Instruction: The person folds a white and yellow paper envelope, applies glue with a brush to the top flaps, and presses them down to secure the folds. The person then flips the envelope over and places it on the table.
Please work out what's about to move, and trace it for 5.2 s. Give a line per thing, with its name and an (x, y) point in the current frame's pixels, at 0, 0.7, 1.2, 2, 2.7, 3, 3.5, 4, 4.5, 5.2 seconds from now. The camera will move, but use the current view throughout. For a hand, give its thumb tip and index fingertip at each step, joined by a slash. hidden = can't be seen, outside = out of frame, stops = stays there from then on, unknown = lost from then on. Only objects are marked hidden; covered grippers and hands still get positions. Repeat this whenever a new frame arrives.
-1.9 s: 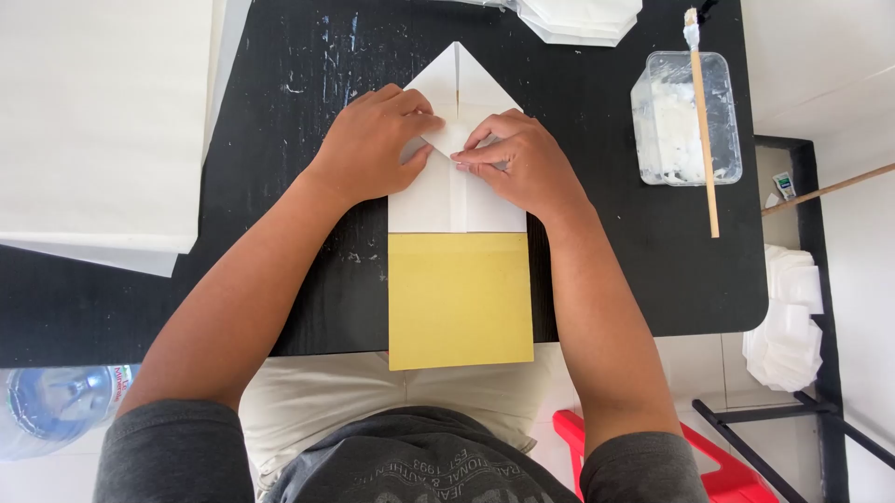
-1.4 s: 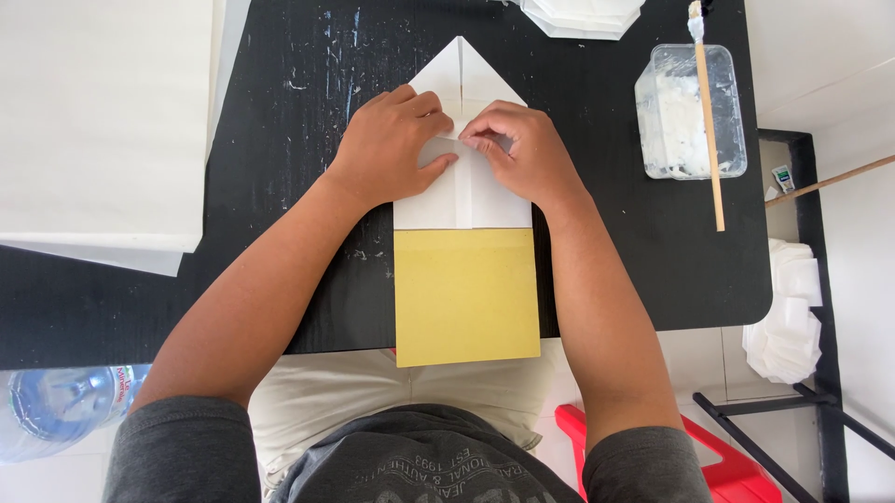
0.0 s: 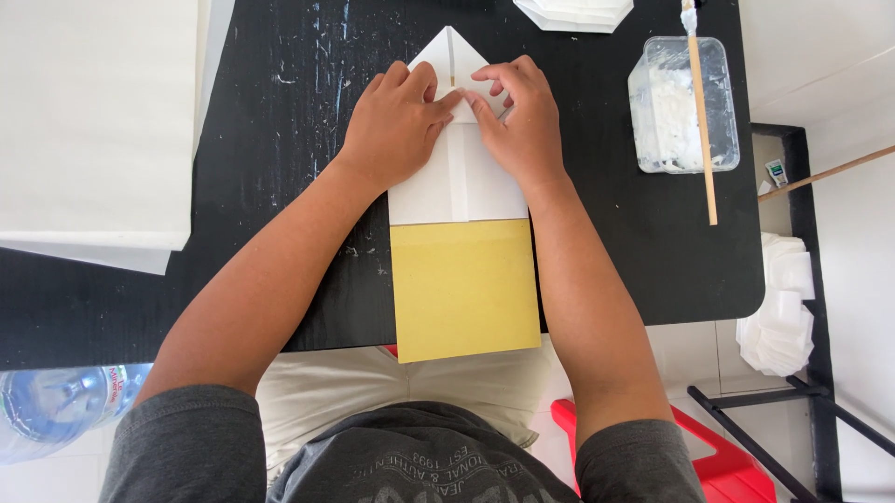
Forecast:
white and yellow paper envelope: (460, 208) (462, 206) (461, 207) (461, 207) (459, 209) (461, 208) (460, 208) (459, 206) (440, 217) (443, 251)
left hand: (445, 110)/(457, 94) (468, 162)/(455, 87) (468, 166)/(452, 86) (461, 161)/(453, 89) (442, 170)/(436, 122) (448, 155)/(451, 121) (461, 174)/(459, 124) (444, 147)/(439, 111) (430, 122)/(397, 83) (429, 153)/(392, 107)
right hand: (466, 94)/(471, 82) (465, 111)/(489, 79) (453, 115)/(481, 78) (460, 115)/(478, 85) (458, 113)/(468, 85) (457, 116)/(460, 105) (491, 126)/(473, 117) (473, 117)/(456, 108) (452, 127)/(467, 79) (443, 135)/(475, 98)

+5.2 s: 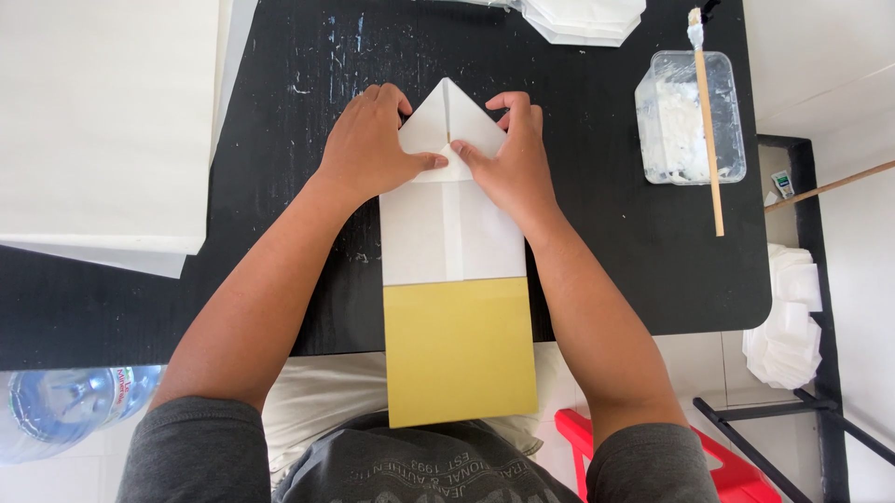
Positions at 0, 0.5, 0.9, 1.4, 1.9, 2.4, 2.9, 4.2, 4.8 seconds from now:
white and yellow paper envelope: (453, 258) (451, 258) (454, 278) (457, 276) (462, 269) (460, 270) (459, 271) (463, 255) (462, 247)
left hand: (441, 162)/(406, 118) (447, 158)/(405, 145) (460, 129)/(452, 126) (465, 128)/(458, 131) (423, 127)/(421, 129) (445, 136)/(445, 105) (444, 107)/(450, 105) (452, 127)/(440, 67) (460, 124)/(454, 97)
right hand: (455, 145)/(488, 110) (449, 145)/(484, 89) (434, 170)/(467, 106) (439, 165)/(465, 116) (446, 158)/(470, 112) (441, 158)/(467, 111) (438, 159)/(466, 109) (468, 136)/(493, 93) (495, 130)/(502, 84)

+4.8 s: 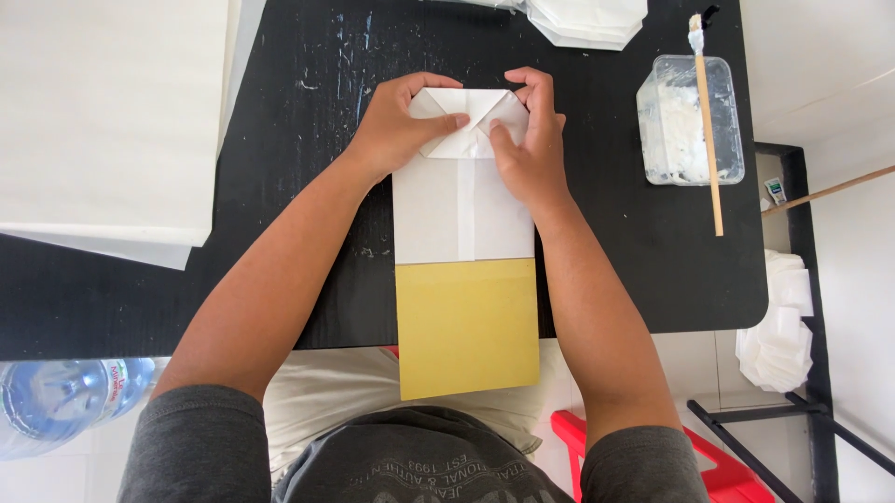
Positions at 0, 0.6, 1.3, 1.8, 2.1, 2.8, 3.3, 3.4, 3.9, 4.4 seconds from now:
left hand: (466, 120)/(460, 94) (470, 134)/(464, 83) (437, 83)/(451, 110) (469, 130)/(458, 111) (467, 128)/(454, 115) (453, 114)/(436, 66) (480, 163)/(466, 127) (480, 161)/(473, 132) (473, 179)/(483, 133) (443, 143)/(448, 129)
right hand: (500, 126)/(508, 81) (520, 88)/(511, 80) (466, 117)/(501, 85) (510, 92)/(509, 91) (470, 121)/(501, 84) (506, 110)/(502, 88) (508, 118)/(514, 87) (497, 118)/(511, 85) (515, 106)/(521, 88) (708, 77)/(705, 91)

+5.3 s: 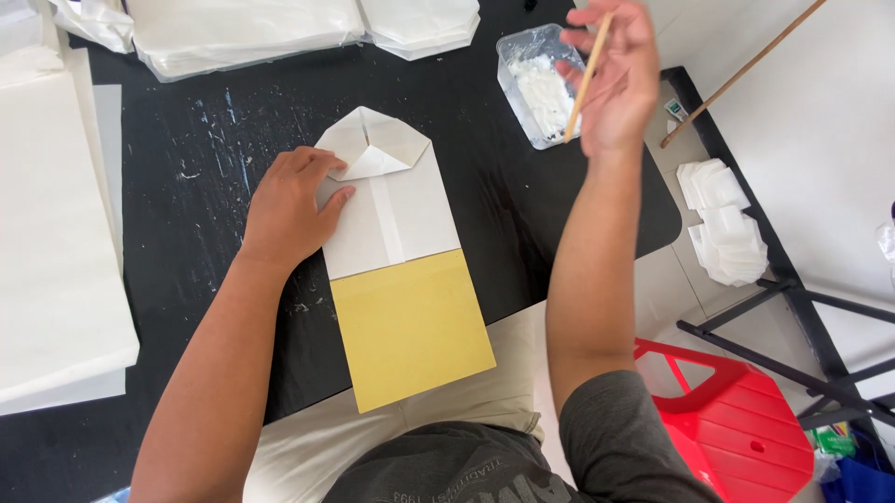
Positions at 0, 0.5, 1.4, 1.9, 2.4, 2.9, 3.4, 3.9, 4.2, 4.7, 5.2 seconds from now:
wooden-handled glue brush: (593, 63) (666, 12) (636, 39) (674, 46) (572, 55) (633, 52) (597, 61) (623, 59) (567, 61) (500, 89) (477, 96)
left hand: (344, 190)/(339, 169) (344, 186)/(338, 167) (347, 183)/(341, 163) (336, 177)/(341, 161) (362, 182)/(366, 153) (362, 180)/(369, 157) (362, 185)/(368, 158) (361, 188)/(369, 161) (393, 196)/(407, 140) (420, 241)/(417, 182) (444, 255)/(424, 196)
right hand: (633, 37)/(595, 15) (645, 16)/(625, 24) (633, 43)/(615, 48) (678, 32)/(674, 36) (573, 46)/(580, 22) (657, 39)/(690, 14) (618, 38)/(611, 48) (670, 41)/(660, 36) (619, 41)/(594, 49) (495, 82)/(504, 66) (440, 120)/(444, 95)

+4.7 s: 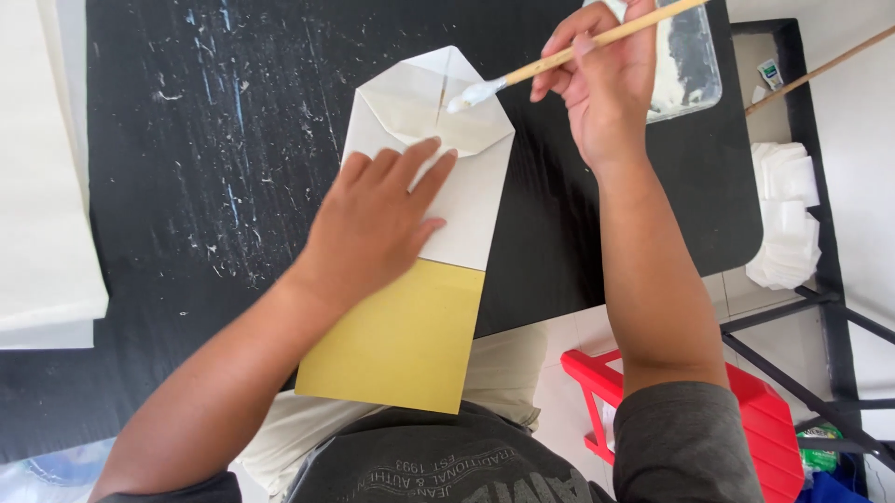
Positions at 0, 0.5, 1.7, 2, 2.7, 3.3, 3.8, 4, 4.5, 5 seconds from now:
wooden-handled glue brush: (587, 47) (558, 62) (565, 53) (564, 56) (556, 65) (560, 56) (543, 66) (562, 50) (571, 54) (546, 68)
left hand: (439, 224)/(447, 153) (465, 243)/(452, 171) (473, 245)/(463, 182) (474, 246)/(467, 183) (499, 269)/(475, 188) (495, 270)/(477, 188) (495, 269)/(475, 189) (495, 268)/(474, 190) (481, 256)/(460, 209) (394, 171)/(412, 132)
right hand: (579, 33)/(598, 7) (492, 80)/(504, 43) (483, 76)/(494, 44) (496, 78)/(505, 45) (501, 84)/(507, 50) (485, 84)/(492, 44) (489, 85)/(494, 47) (479, 75)/(489, 36) (527, 58)/(536, 20) (507, 68)/(519, 31)

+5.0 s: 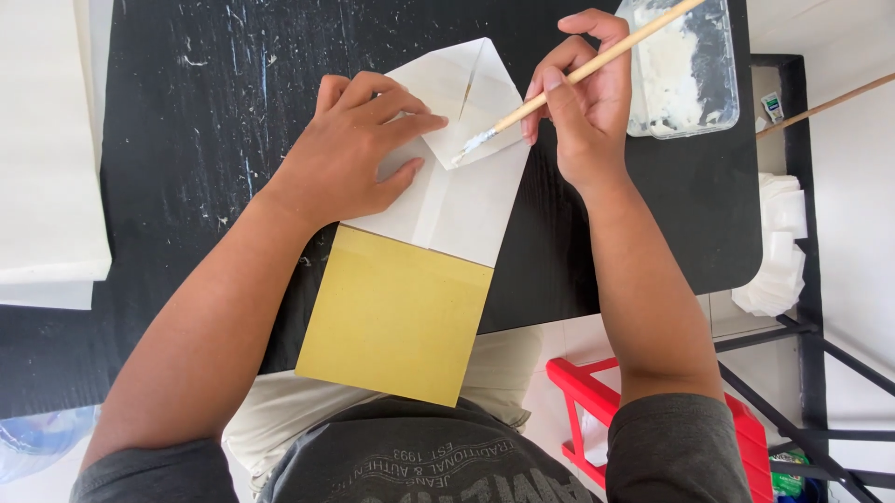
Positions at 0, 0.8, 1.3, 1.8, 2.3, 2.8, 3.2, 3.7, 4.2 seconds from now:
wooden-handled glue brush: (585, 71) (608, 68) (604, 77) (614, 72) (619, 69) (645, 62) (607, 67) (589, 67) (770, 25)
left hand: (417, 160)/(439, 123) (415, 160)/(433, 127) (414, 159)/(433, 130) (414, 160)/(433, 130) (413, 160)/(432, 130) (417, 159)/(415, 95) stops
right hand: (546, 68)/(562, 32) (559, 68)/(579, 31) (545, 86)/(563, 46) (544, 89)/(564, 46) (570, 78)/(585, 32) (583, 59)/(609, 22) (509, 92)/(520, 48) (532, 80)/(542, 49) (753, 5)/outside

